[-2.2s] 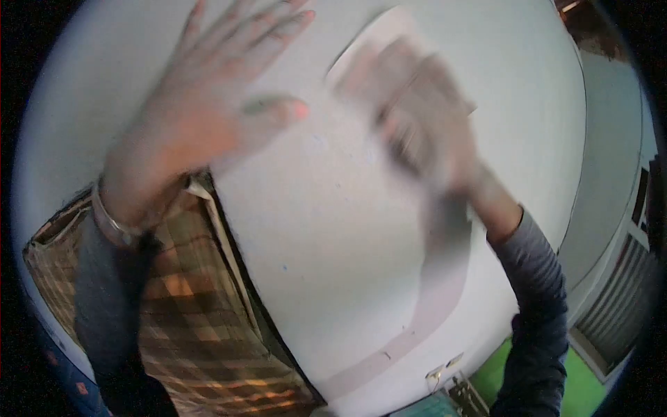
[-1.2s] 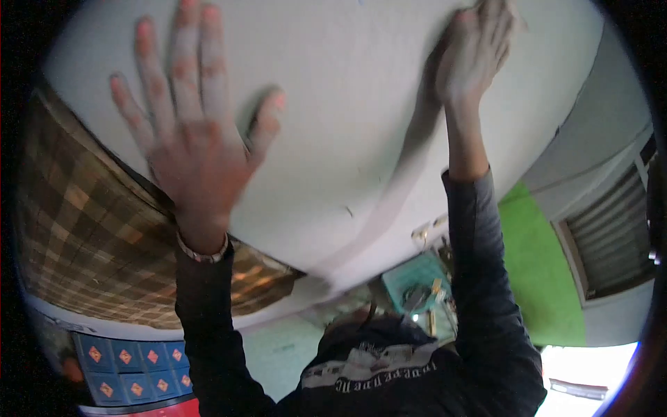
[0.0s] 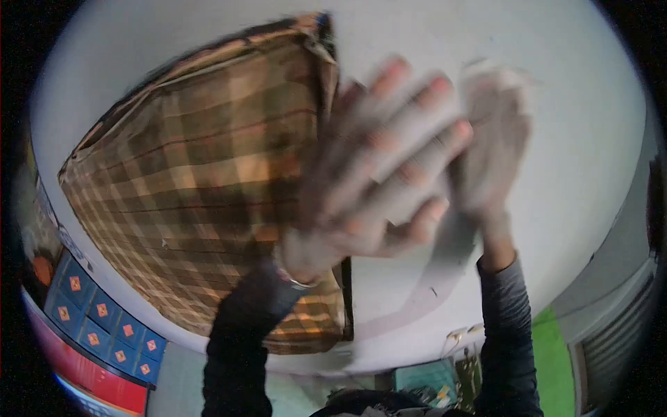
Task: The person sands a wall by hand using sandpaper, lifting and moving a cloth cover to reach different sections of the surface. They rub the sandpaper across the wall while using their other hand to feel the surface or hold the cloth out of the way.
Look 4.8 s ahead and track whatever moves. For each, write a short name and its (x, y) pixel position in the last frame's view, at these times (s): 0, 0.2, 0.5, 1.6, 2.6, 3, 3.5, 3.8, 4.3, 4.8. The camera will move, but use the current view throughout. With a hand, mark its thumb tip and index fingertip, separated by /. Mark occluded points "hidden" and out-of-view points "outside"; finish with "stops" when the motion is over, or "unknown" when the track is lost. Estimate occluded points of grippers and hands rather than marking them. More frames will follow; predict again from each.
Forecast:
white sandpaper sheet: (495, 94) (380, 1) outside outside outside (135, 51) outside outside (115, 33) hidden
left hand: (430, 190)/(440, 116) (344, 37)/outside (364, 36)/(361, 23) (147, 38)/(130, 17) (150, 90)/(119, 24) (151, 86)/(102, 38) (131, 101)/(91, 51) stops
right hand: (459, 130)/(479, 91) (363, 43)/outside outside outside (125, 27)/outside (113, 57)/(115, 11) unknown

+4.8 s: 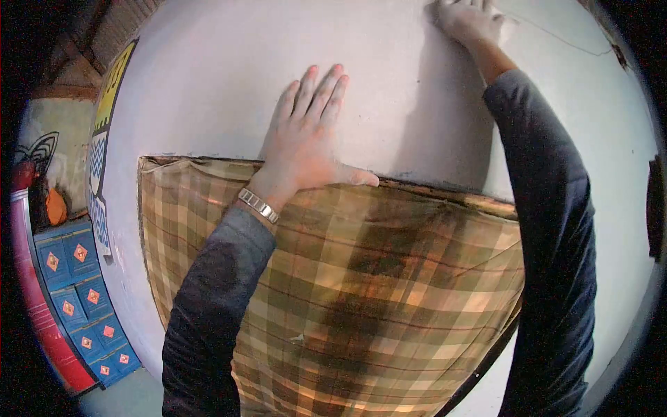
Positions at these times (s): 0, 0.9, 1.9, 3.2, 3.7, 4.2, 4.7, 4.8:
white sandpaper sheet: (474, 16) (400, 64) hidden (325, 56) (281, 62) (532, 31) (485, 90) (447, 103)
left hand: (372, 181)/(343, 72) (315, 167)/(291, 81) (307, 160)/(281, 85) (312, 169)/(264, 81) (311, 172)/(248, 77) (305, 167)/(251, 80) (303, 169)/(272, 84) (303, 171)/(274, 82)
right hand: (423, 6)/outside (365, 77)/(369, 38) (298, 104)/(326, 68) (299, 48)/(308, 26) (274, 64)/(271, 52) (518, 32)/(520, 17) (476, 90)/(472, 57) (448, 99)/(441, 60)

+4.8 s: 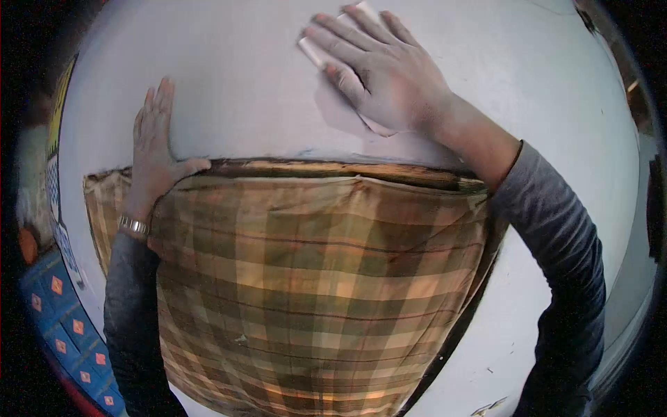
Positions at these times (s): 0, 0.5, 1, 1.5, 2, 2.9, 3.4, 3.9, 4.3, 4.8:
white sandpaper sheet: (356, 63) (473, 75) (496, 106) (552, 113) (532, 162) (542, 217) (555, 219) (567, 233) (527, 269) (506, 302)
left hand: (212, 164)/(171, 79) (401, 98)/(388, 21) (438, 81)/(405, 13) (481, 98)/(470, 43) (541, 175)/(527, 111) (545, 186)/(536, 195) (532, 184)/(523, 185) (527, 188)/(520, 184) (545, 213)/(532, 211) (504, 293)/(509, 262)
right hand: (353, 57)/(348, 16) (454, 59)/(450, 20) (500, 113)/(484, 72) (543, 93)/(543, 76) (540, 155)/(535, 109) (540, 231)/(545, 178) (550, 224)/(559, 189) (542, 244)/(556, 213) (516, 288)/(526, 257) (487, 329)/(495, 302)

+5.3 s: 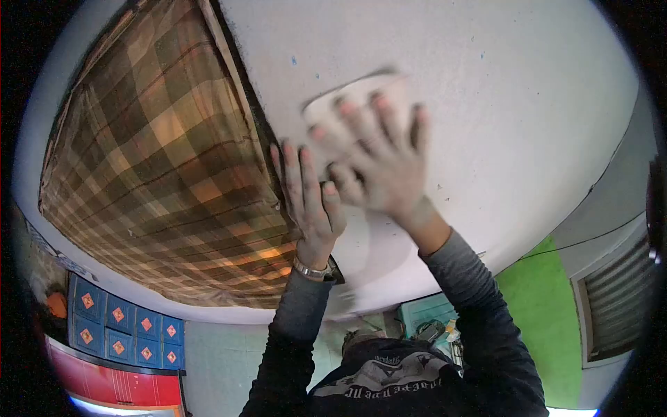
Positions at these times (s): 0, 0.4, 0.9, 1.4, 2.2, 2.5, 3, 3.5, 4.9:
white sandpaper sheet: (360, 120) (473, 96) (395, 167) (500, 163) (426, 172) (468, 142) (555, 111) (477, 88) hidden
left hand: (330, 182)/(300, 141) (340, 177)/(311, 132) (332, 152)/(310, 107) (353, 184)/(343, 149) (371, 194)/(344, 160) (370, 194)/(342, 161) (370, 198)/(345, 166) (380, 206)/(359, 167) outside
right hand: (348, 148)/(355, 95) (417, 117)/(442, 75) (385, 186)/(395, 143) (460, 164)/(478, 139) (427, 181)/(449, 143) (460, 158)/(482, 120) (516, 98)/(542, 80) (468, 123)/(484, 72) unknown

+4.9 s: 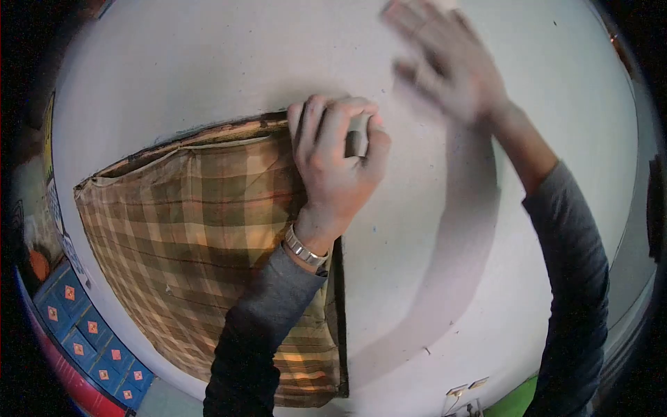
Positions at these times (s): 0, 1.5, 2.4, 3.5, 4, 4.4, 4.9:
white sandpaper sheet: (429, 42) (227, 93) (176, 91) (139, 87) (166, 100) (163, 112) (106, 123)
left hand: (368, 117)/(368, 108) (235, 77)/(220, 33) (169, 87)/(170, 55) (151, 91)/(148, 64) (161, 100)/(155, 66) (148, 112)/(146, 80) (122, 125)/(115, 100)
right hand: (403, 56)/(394, 2) (337, 143)/(343, 78) (228, 58)/(235, 15) (254, 50)/(267, 12) (235, 59)/(248, 16) (245, 60)/(255, 16) (298, 30)/outside

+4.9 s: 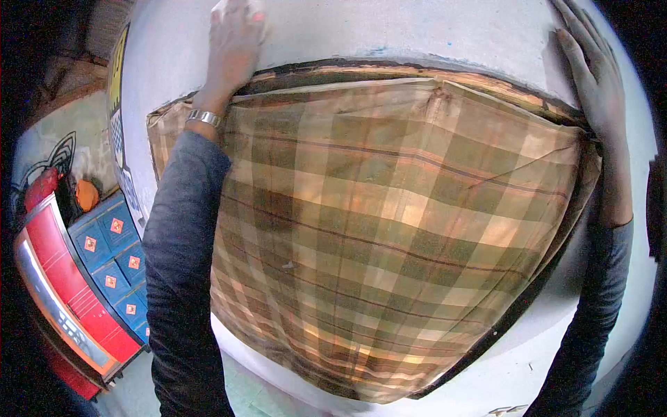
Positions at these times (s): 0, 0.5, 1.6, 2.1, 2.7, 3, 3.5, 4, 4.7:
white sandpaper sheet: (238, 21) (292, 35) (228, 54) (252, 49) (288, 45) (356, 17) outside outside outside
left hand: (264, 30)/outside (286, 39)/(289, 9) (238, 39)/(233, 10) (243, 30)/(239, 3) (300, 13)/outside outside outside outside unknown
right hand: (571, 33)/outside (557, 25)/outside (560, 28)/(553, 1) (561, 31)/(556, 3) (558, 40)/(554, 10) (563, 36)/(562, 3) (574, 36)/(569, 4) (571, 35)/outside unknown

